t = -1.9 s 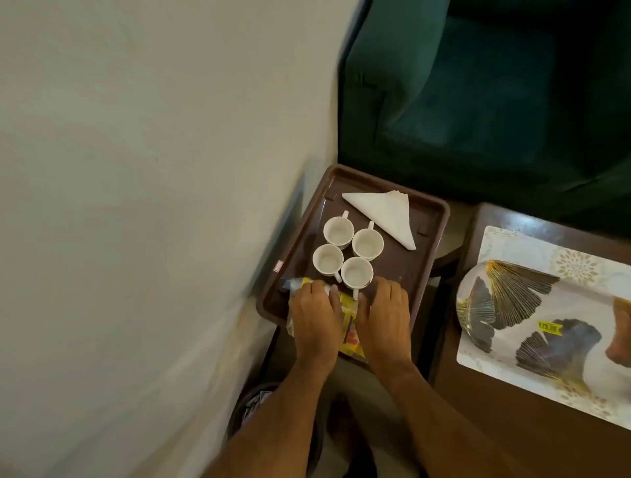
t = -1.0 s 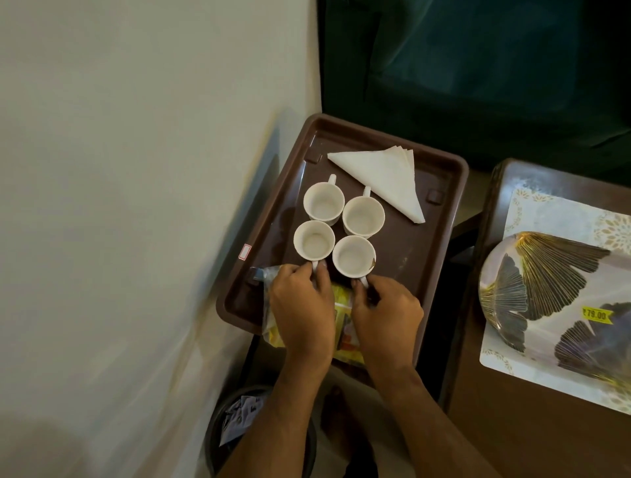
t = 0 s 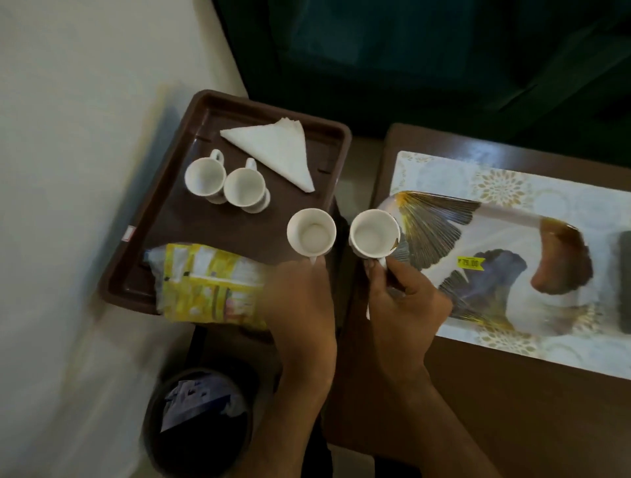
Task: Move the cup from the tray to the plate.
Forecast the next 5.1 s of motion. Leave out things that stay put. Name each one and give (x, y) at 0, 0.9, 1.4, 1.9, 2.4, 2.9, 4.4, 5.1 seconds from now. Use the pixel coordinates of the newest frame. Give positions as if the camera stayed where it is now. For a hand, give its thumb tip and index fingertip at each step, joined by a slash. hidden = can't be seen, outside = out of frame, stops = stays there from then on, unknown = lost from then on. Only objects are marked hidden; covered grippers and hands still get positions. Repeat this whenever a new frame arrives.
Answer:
white cup: (312, 233) (454, 275) (458, 280) (456, 280) (461, 282) stops
white cup: (375, 235) (510, 283) (511, 288) stops
white cup: (206, 178) (206, 178) (206, 178) (206, 178) (206, 178) (206, 178) (217, 181) (249, 182)
white cup: (246, 189) (246, 189) (246, 189) (246, 189) (246, 189) (246, 189) (254, 177) (302, 181)
left hand: (313, 260)/(318, 275) (455, 303)/(448, 305) (462, 306)/(453, 303) (461, 307)/(451, 307) (454, 286)/(416, 268) (294, 200)/(268, 184) (198, 195)/(198, 190) (246, 202)/(246, 201)
right hand: (378, 262)/(376, 267) (520, 309)/(508, 308) (513, 315)/(516, 315) (507, 315)/(511, 318) (506, 302)/(539, 294) (350, 211)/(380, 192) (272, 198)/(277, 200) (317, 202)/(318, 203)

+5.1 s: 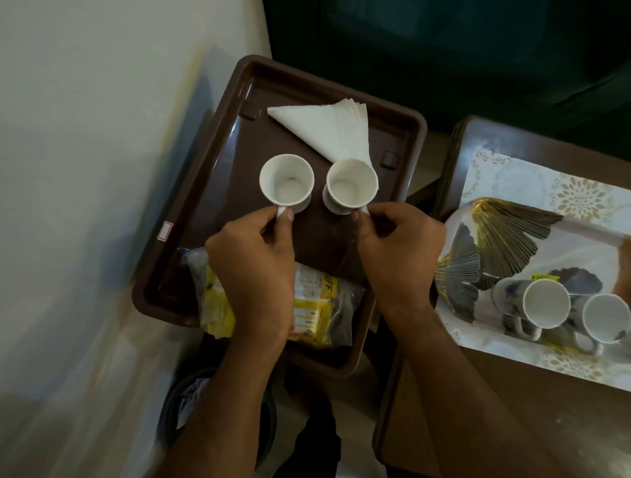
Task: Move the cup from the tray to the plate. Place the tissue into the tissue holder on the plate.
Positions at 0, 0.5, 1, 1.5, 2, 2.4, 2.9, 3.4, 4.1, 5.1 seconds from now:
white cup: (287, 182) (384, 200) (508, 223) (499, 237) (511, 237) (516, 239) (512, 242) (507, 243) (515, 243) (513, 236)
white cup: (350, 185) (457, 195) (569, 231) (551, 247) (558, 250) (556, 252) (563, 252) (556, 254) (558, 255) (563, 248)
left hand: (284, 206)/(283, 204) (382, 225)/(380, 228) (490, 239)/(482, 229) (477, 241)/(476, 233) (524, 252)/(501, 210) (499, 262)/(526, 209) (525, 263)/(495, 220) (511, 266)/(494, 219) (520, 262)/(502, 218) (508, 238)/(476, 197)
right hand: (362, 209)/(363, 210) (463, 221)/(467, 219) (575, 254)/(579, 252) (568, 268)/(570, 267) (540, 257)/(573, 235) (554, 273)/(567, 223) (542, 257)/(587, 238) (535, 266)/(574, 232) (548, 273)/(574, 237) (541, 247)/(581, 213)

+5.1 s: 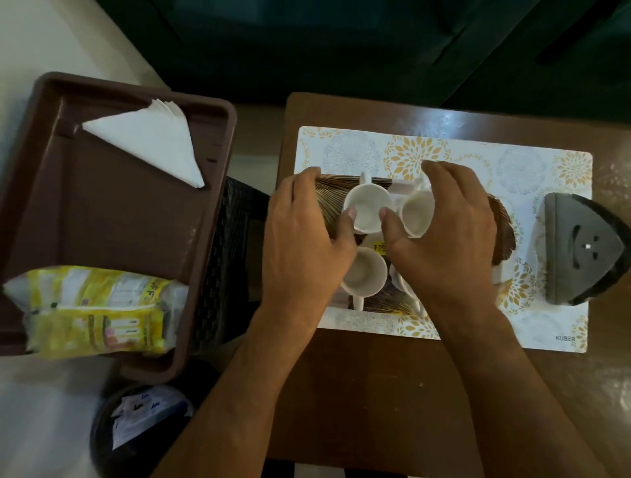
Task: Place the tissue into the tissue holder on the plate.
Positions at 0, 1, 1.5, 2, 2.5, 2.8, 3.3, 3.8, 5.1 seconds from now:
folded white tissues: (155, 137) (155, 137) (150, 124) (124, 148) (137, 166) (172, 178) (294, 188) (460, 195) outside
left hand: (352, 205)/(316, 166) (117, 144)/(107, 136) (123, 128)/(122, 129) (125, 157)/(115, 145) (147, 182)/(131, 164) (170, 188)/(163, 174) (279, 195)/(269, 176) (431, 164)/(422, 148) outside
right hand: (387, 209)/(427, 166) (167, 130)/(186, 109) (169, 136)/(184, 114) (148, 145)/(164, 138) (154, 162)/(182, 153) (197, 173)/(213, 175) (315, 182)/(346, 157) (486, 202)/(499, 196) outside

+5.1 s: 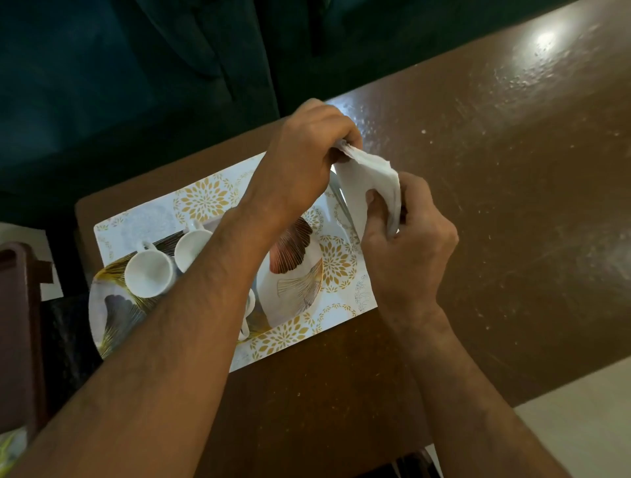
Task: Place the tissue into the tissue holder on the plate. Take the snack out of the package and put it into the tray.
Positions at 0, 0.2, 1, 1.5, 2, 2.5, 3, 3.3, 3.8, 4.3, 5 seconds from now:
folded white tissues: (371, 185) (379, 178) (366, 193) (368, 199) (364, 203) (364, 203) hidden hidden hidden hidden hidden
clear plastic zip bag: (10, 448) (10, 448) (10, 448) (10, 448) (10, 448) (10, 448) (10, 448) (10, 448) outside outside outside
yellow snack packets: (7, 451) (7, 451) (7, 451) (7, 451) (7, 451) (7, 451) (7, 451) (7, 451) outside outside outside
left hand: (339, 150)/(348, 148) (351, 143)/(356, 139) (339, 172)/(362, 162) (341, 175)/(361, 171) (319, 177)/(324, 146) (148, 277)/(124, 237) outside outside outside outside outside
right hand: (380, 189)/(390, 180) (390, 182)/(401, 174) (377, 203)/(383, 190) (368, 201)/(378, 195) (350, 194)/(376, 172) (193, 257)/(219, 208) outside outside outside outside outside

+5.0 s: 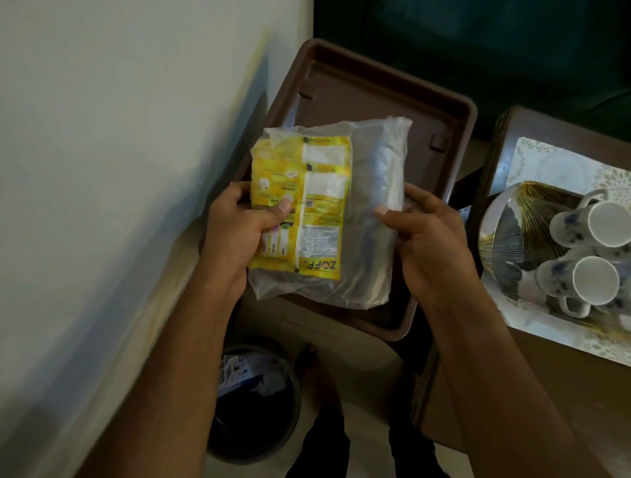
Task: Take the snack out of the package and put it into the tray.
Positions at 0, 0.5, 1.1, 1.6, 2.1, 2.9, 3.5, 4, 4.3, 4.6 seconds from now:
clear plastic zip bag: (330, 212) (338, 214) (345, 191) (353, 200) (339, 190) (337, 183) (333, 165) (351, 146) (348, 150) (357, 145)
yellow snack packets: (300, 205) (294, 206) (336, 167) (361, 190) (356, 195) (351, 205) (344, 200) (349, 197) (358, 209) (355, 212)
left hand: (291, 202)/(276, 190) (285, 199)/(267, 183) (341, 181)/(316, 130) (355, 166)/(358, 127) (313, 197)/(286, 169) (303, 163)/(297, 157) (287, 140)/(293, 151) (301, 133)/(297, 159) (297, 113)/(306, 151) (295, 138)/(255, 118)
right hand: (378, 213)/(392, 189) (397, 220)/(409, 202) (396, 177)/(420, 140) (404, 157)/(411, 108) (425, 150)/(432, 138) (434, 166)/(429, 163) (421, 175)/(423, 168) (428, 174)/(431, 162) (446, 154)/(454, 148) (469, 136)/(490, 131)

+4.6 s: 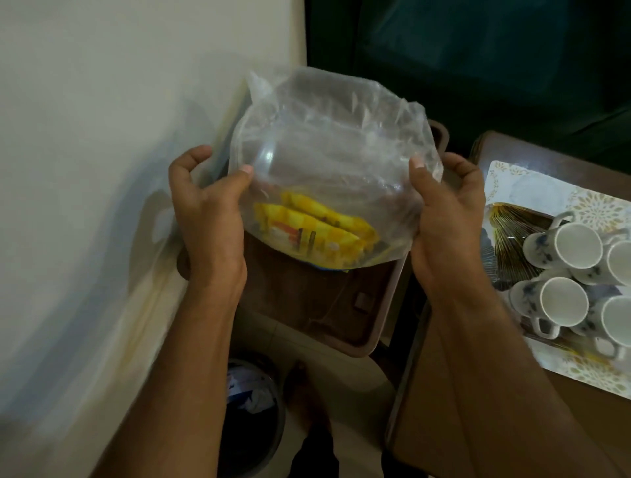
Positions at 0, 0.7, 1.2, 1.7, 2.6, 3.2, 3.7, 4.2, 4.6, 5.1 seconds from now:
clear plastic zip bag: (332, 168) (327, 178) (330, 173) (328, 179) (359, 227) (314, 284) (252, 340) (192, 397) (221, 409) (242, 409)
yellow snack packets: (315, 231) (314, 228) (317, 229) (302, 218) (302, 218) (302, 218) (302, 218) (302, 218) hidden hidden
left hand: (251, 163)/(217, 146) (245, 197)/(244, 128) (246, 179)/(247, 165) (270, 172)/(262, 168) (318, 210)/(345, 222) (286, 253)/(281, 241) (229, 332)/(234, 323) (193, 404)/(172, 391) (216, 415)/(208, 403) (241, 423)/(234, 410)
right hand: (416, 162)/(441, 157) (346, 226)/(386, 171) (398, 181)/(429, 178) (366, 211)/(404, 199) (385, 216)/(371, 197) (319, 291)/(345, 230) (256, 345)/(243, 318) (199, 408)/(186, 378) (230, 403)/(222, 391) (256, 401)/(258, 400)

